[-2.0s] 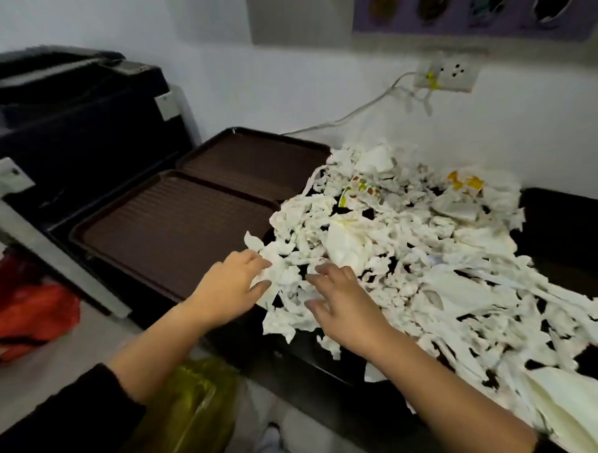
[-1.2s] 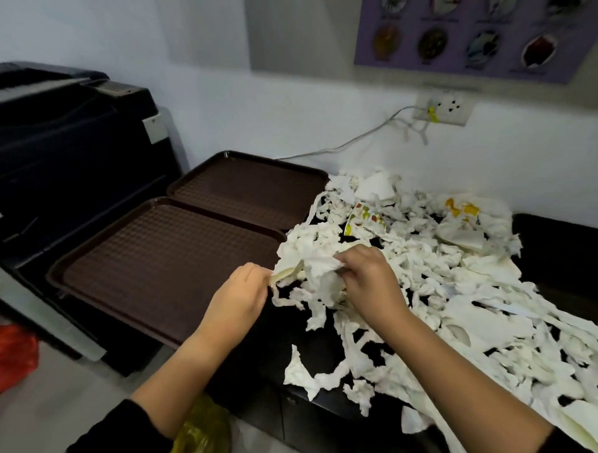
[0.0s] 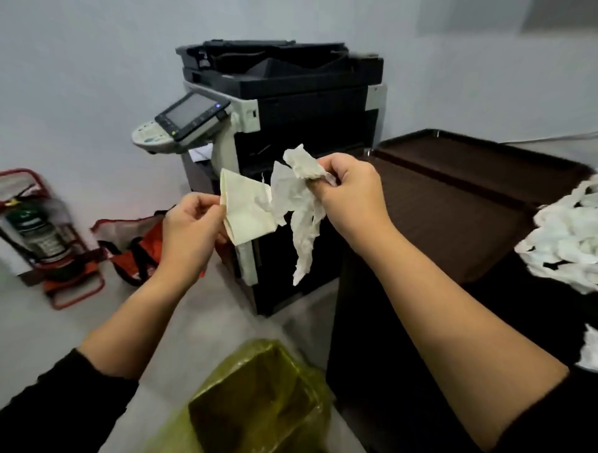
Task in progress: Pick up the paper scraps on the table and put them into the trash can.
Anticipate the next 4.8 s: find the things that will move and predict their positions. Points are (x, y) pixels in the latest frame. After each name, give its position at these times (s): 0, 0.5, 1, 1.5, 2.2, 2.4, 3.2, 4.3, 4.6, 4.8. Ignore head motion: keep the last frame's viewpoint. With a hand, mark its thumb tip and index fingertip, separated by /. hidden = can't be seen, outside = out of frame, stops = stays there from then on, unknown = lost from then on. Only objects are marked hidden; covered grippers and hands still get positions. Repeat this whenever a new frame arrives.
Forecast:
folded cream paper piece: (247, 207) (224, 369) (225, 410) (225, 410) hidden hidden hidden hidden hidden hidden
ragged white tissue scrap: (301, 201) (248, 340) (262, 379) (258, 388) (255, 435) stops
left hand: (223, 207)/(228, 205) (207, 364)/(208, 367) (189, 406)/(195, 405) (202, 401)/(204, 389) (271, 336)/(284, 323) (351, 349)/(371, 336) outside outside outside outside
right hand: (310, 176)/(304, 177) (257, 330)/(253, 330) (266, 379)/(262, 371) (263, 398)/(262, 376) (302, 328)/(301, 302) (412, 344)/(407, 304) outside outside outside outside

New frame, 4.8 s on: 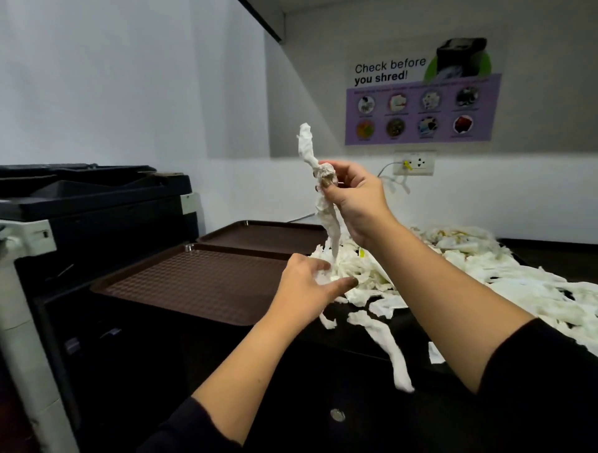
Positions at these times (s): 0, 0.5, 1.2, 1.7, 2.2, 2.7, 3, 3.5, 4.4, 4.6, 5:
twisted white tissue strip: (324, 176) (345, 190) (288, 233) (66, 444) outside outside hidden hidden hidden hidden hidden
bunch of white tissue strips: hidden hidden (254, 256) outside outside outside outside hidden hidden hidden hidden
narrow white tissue strip: (385, 346) (385, 346) (385, 346) (385, 346) (385, 346) (385, 346) (385, 346) (385, 346) (388, 381) (388, 373) (373, 348)
crumpled white tissue strip: hidden hidden hidden hidden hidden hidden hidden hidden (433, 325) (428, 319) (431, 283)
left hand: (351, 277)/(328, 261) (344, 261)/(325, 264) (238, 237)/(239, 231) outside outside outside outside outside (387, 346)/(388, 337) (388, 340)/(386, 343) (367, 310)/(365, 313)
right hand: (318, 186)/(319, 168) (340, 207)/(345, 185) (290, 245)/(284, 232) (90, 442)/(63, 445) outside outside outside outside/(147, 441) (436, 342)/(421, 319) (455, 334)/(429, 328) (434, 292)/(419, 281)

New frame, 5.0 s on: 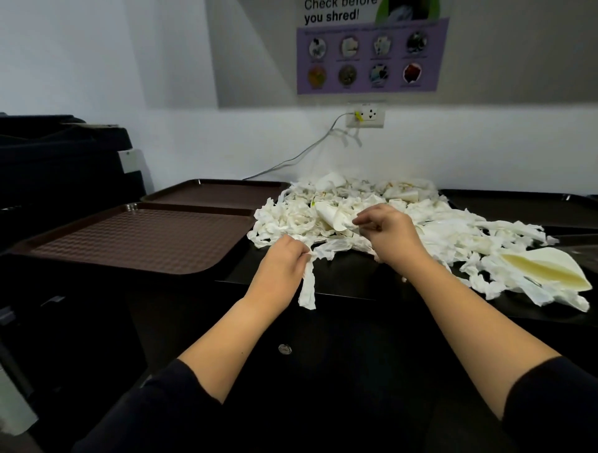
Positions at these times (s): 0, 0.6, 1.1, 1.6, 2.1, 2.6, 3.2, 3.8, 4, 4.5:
narrow white tissue strip: (307, 282) (191, 247) (17, 430) outside hidden hidden hidden hidden hidden hidden
crumpled white tissue strip: (366, 224) (236, 218) (23, 363) outside outside outside hidden hidden hidden hidden
wide white tissue scrap: hidden hidden hidden hidden hidden hidden hidden (334, 247) (334, 247) (331, 210)
left hand: (307, 252)/(306, 255) (184, 223)/(188, 217) (0, 400)/(5, 402) outside outside outside (73, 397)/(92, 374) (314, 264)/(316, 242) (339, 256)/(331, 239) (318, 211)/(320, 209)
right hand: (369, 233)/(356, 223) (227, 198)/(222, 182) (22, 339)/(9, 324) outside/(56, 437) outside outside (133, 382)/(127, 356) (353, 259)/(349, 239) (372, 259)/(372, 247) (374, 232)/(363, 231)

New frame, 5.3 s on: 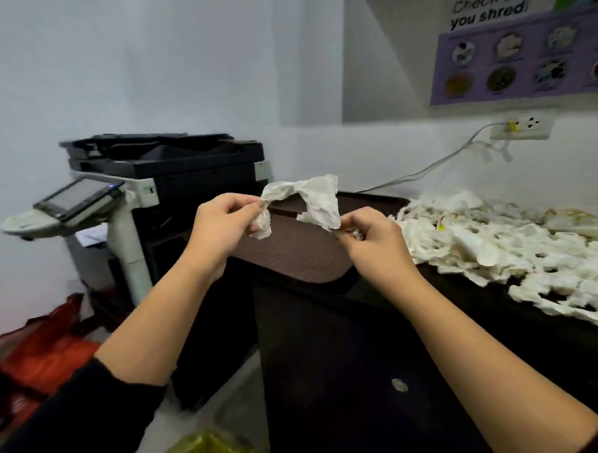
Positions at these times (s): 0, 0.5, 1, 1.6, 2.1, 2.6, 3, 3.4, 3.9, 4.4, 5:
wide white tissue scrap: (294, 192) (136, 372) outside hidden hidden hidden hidden hidden hidden hidden hidden
small white tissue scrap: (318, 220) (156, 370) (193, 443) outside hidden hidden hidden hidden hidden hidden hidden
crumpled white tissue piece: hidden hidden hidden hidden hidden hidden hidden (432, 259) (444, 257) (445, 197) (292, 219)
left hand: (263, 202)/(264, 203) (117, 401)/(117, 403) outside outside outside (221, 339)/(232, 325) (395, 290)/(406, 273) (408, 265)/(406, 261) (405, 269)/(411, 270) (406, 196)/(408, 192) (264, 222)/(271, 214)
right hand: (333, 231)/(327, 229) (174, 367)/(168, 369) (208, 440)/(202, 442) outside/(165, 447) (174, 426)/(176, 413) (239, 314)/(241, 295) (438, 285)/(431, 268) (454, 275)/(449, 256) (484, 267)/(469, 257) (489, 198)/(473, 184) (309, 212)/(299, 201)

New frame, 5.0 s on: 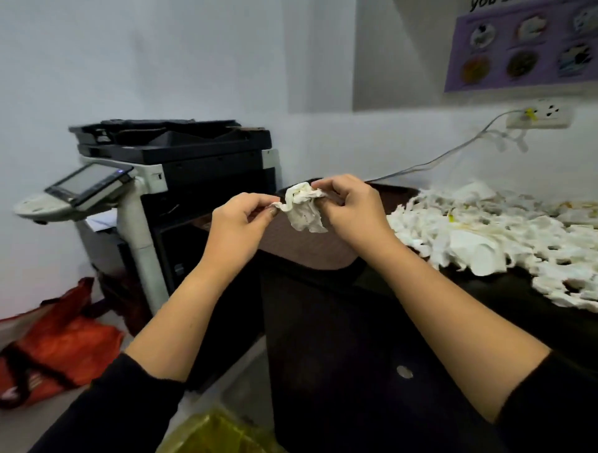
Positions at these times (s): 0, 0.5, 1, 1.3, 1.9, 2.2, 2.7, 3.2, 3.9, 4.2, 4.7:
crumpled white tissue piece: (303, 205) (186, 373) (199, 431) (195, 439) hidden hidden hidden hidden hidden hidden hidden
small white tissue wad: hidden hidden hidden hidden hidden hidden hidden (432, 252) (443, 255) (439, 224) (398, 142)
white paper cone cup: (477, 252) (477, 252) (477, 252) (477, 252) (477, 252) (477, 252) (477, 252) (477, 252) (477, 238) (498, 222) (488, 180)
left hand: (275, 208)/(282, 200) (148, 390)/(154, 389) outside outside outside/(158, 442) (202, 371)/(212, 356) (377, 276)/(388, 261) (435, 257)/(424, 250) (445, 257)/(447, 249) (429, 225)/(435, 217) (400, 145)/(398, 136)
right hand: (320, 199)/(310, 188) (200, 356)/(194, 348) (212, 425)/(205, 426) (204, 435)/(199, 432) (187, 410)/(188, 396) (219, 346)/(214, 327) (398, 253)/(392, 233) (464, 265)/(457, 246) (459, 264)/(452, 249) (470, 245)/(476, 227) (455, 201)/(465, 179)

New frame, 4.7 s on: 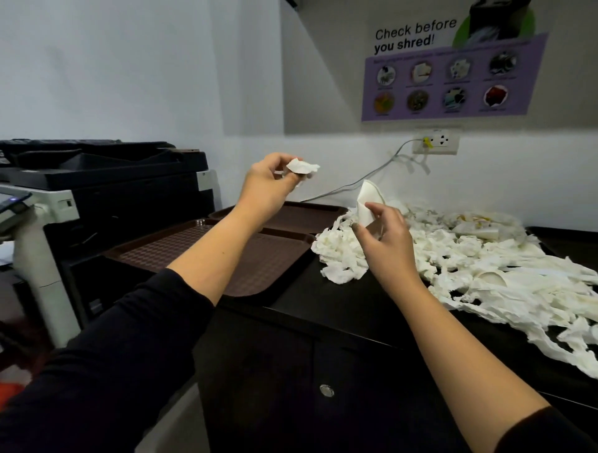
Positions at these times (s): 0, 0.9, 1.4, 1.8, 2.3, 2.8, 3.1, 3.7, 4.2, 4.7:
small white tissue wad: (302, 168) outside outside hidden hidden hidden hidden hidden hidden hidden
white paper cone cup: (369, 204) (56, 430) outside outside hidden hidden hidden hidden hidden hidden
torn white tissue clump: hidden hidden hidden hidden hidden (344, 262) (344, 262) (344, 262) (344, 269) (338, 231)
left hand: (304, 171)/(302, 163) outside outside outside outside (97, 395)/(113, 378) (212, 313)/(223, 295) (346, 266)/(335, 246) (334, 270)/(333, 259) (319, 221)/(322, 213)
right hand: (356, 221)/(363, 201) (57, 425)/(61, 407) outside outside outside (141, 382)/(137, 359) (245, 304)/(239, 278) (366, 276)/(363, 253) (370, 276)/(359, 272) (376, 240)/(369, 223)

